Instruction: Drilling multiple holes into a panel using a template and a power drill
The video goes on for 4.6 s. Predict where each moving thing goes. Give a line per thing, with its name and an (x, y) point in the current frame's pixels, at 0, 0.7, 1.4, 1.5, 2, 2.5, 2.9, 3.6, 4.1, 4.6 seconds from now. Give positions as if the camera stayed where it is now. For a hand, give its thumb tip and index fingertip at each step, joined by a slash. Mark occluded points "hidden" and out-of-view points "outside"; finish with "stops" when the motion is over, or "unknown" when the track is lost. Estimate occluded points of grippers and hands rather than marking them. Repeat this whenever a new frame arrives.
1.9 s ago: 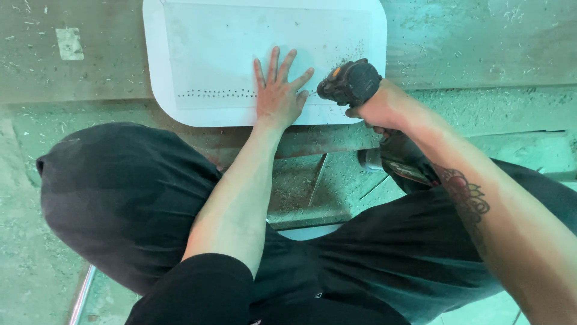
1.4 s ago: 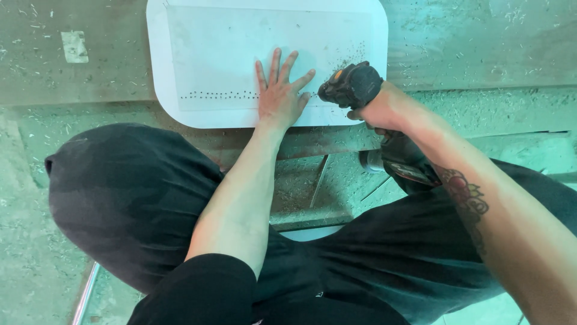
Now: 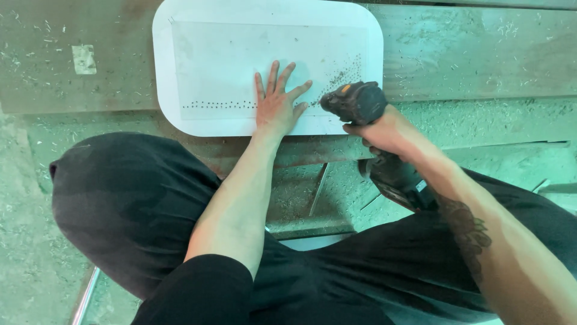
black cordless power drill: (363, 107) (374, 105) (367, 108) (367, 108) (365, 99) (357, 95) (357, 98) (358, 99) stops
left hand: (306, 104)/(311, 84) (306, 95)/(296, 74) stops
right hand: (351, 125)/(359, 128) (355, 123)/(364, 128) (351, 130)/(354, 128) (351, 130)/(355, 130) (352, 120)/(354, 118) (347, 112)/(351, 110) (345, 113)/(350, 113) (341, 114)/(349, 114) (338, 116)/(348, 119) (336, 117)/(348, 121)

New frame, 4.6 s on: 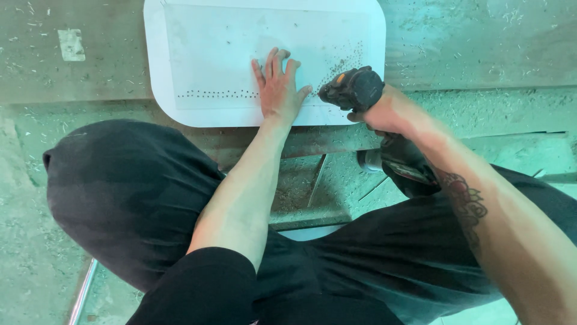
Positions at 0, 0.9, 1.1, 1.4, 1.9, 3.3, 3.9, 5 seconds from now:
black cordless power drill: (362, 94) (446, 85) (481, 73) (419, 63) (463, 53) (367, 77) (364, 97) (364, 96)
left hand: (307, 89)/(297, 66) (316, 89)/(300, 65) (331, 128)/(328, 82) (330, 110)/(302, 115) (354, 114)/(353, 87) (304, 70)/(303, 53) (305, 70)/(304, 52) (312, 69)/(306, 48)
right hand: (338, 108)/(350, 112) (402, 92)/(408, 106) (425, 71)/(433, 91) (385, 73)/(395, 88) (424, 58)/(422, 60) (348, 78)/(364, 86) (387, 83)/(398, 89) (380, 120)/(387, 123)

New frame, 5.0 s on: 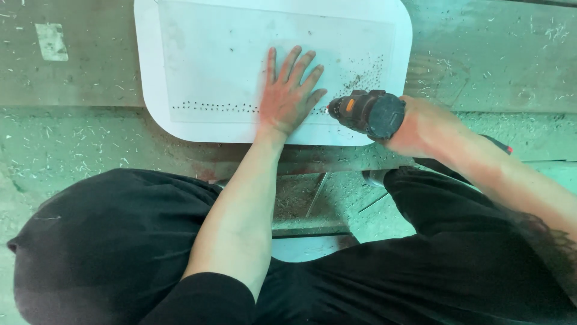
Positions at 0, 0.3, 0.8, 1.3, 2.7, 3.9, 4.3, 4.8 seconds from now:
black cordless power drill: (379, 117) (378, 120) (380, 111) (382, 107) (378, 106) (398, 114) (390, 115) (387, 117)
right hand: (393, 146)/(400, 149) (392, 149)/(398, 151) (391, 150)/(396, 152) (393, 151)/(396, 152) (403, 151)/(402, 150) (380, 133)/(378, 132) (372, 132)/(371, 131) (368, 134)/(367, 133)

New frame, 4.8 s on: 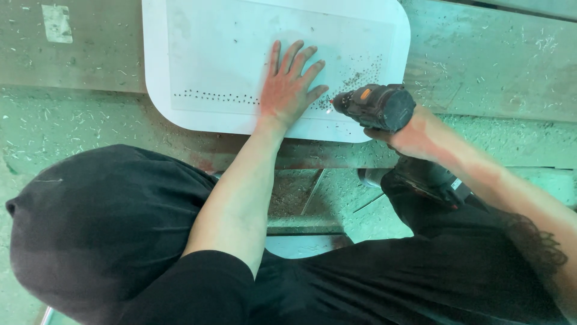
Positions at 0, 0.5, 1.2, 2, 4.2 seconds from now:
black cordless power drill: (388, 111) (376, 105) (372, 108) (386, 112) hidden
left hand: (326, 87)/(322, 61) (324, 85)/(321, 60) (324, 84)/(320, 59) (326, 85)/(325, 62) (328, 75)/(323, 45)
right hand: (368, 127)/(367, 127) (359, 120)/(358, 120) (351, 117)/(352, 117) (376, 128)/(376, 129) unknown

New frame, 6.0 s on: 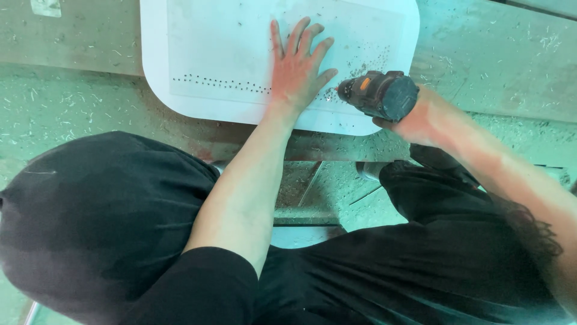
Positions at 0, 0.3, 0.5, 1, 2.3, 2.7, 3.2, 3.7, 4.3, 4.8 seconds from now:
black cordless power drill: hidden hidden hidden (446, 103) (403, 101) (400, 84) (398, 80) (395, 82) (394, 85) (395, 87)
left hand: (333, 69)/(330, 39) (333, 70)/(331, 39) (334, 70)/(332, 39) (340, 80)/(332, 41) (333, 67)/(330, 36) stops

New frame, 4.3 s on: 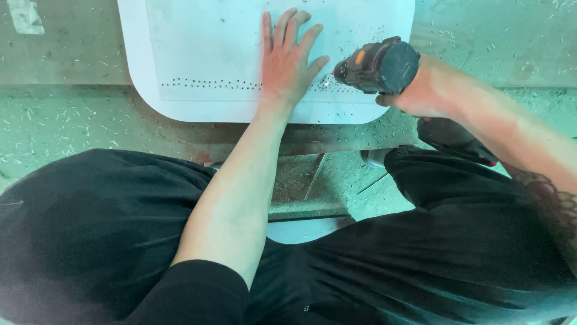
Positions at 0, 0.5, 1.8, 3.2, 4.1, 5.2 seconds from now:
black cordless power drill: (389, 70) (389, 73) outside (526, 33) (415, 68) (401, 80)
left hand: (324, 56)/(319, 25) (324, 57)/(319, 26) (369, 123)/(377, 68) (330, 36)/(323, 2) (340, 37)/(329, 2) (340, 38)/(329, 2)
right hand: (374, 96)/(381, 100) (380, 102)/(388, 106) outside (476, 72)/(474, 93) (398, 76)/(398, 44) (412, 110)/(410, 86)

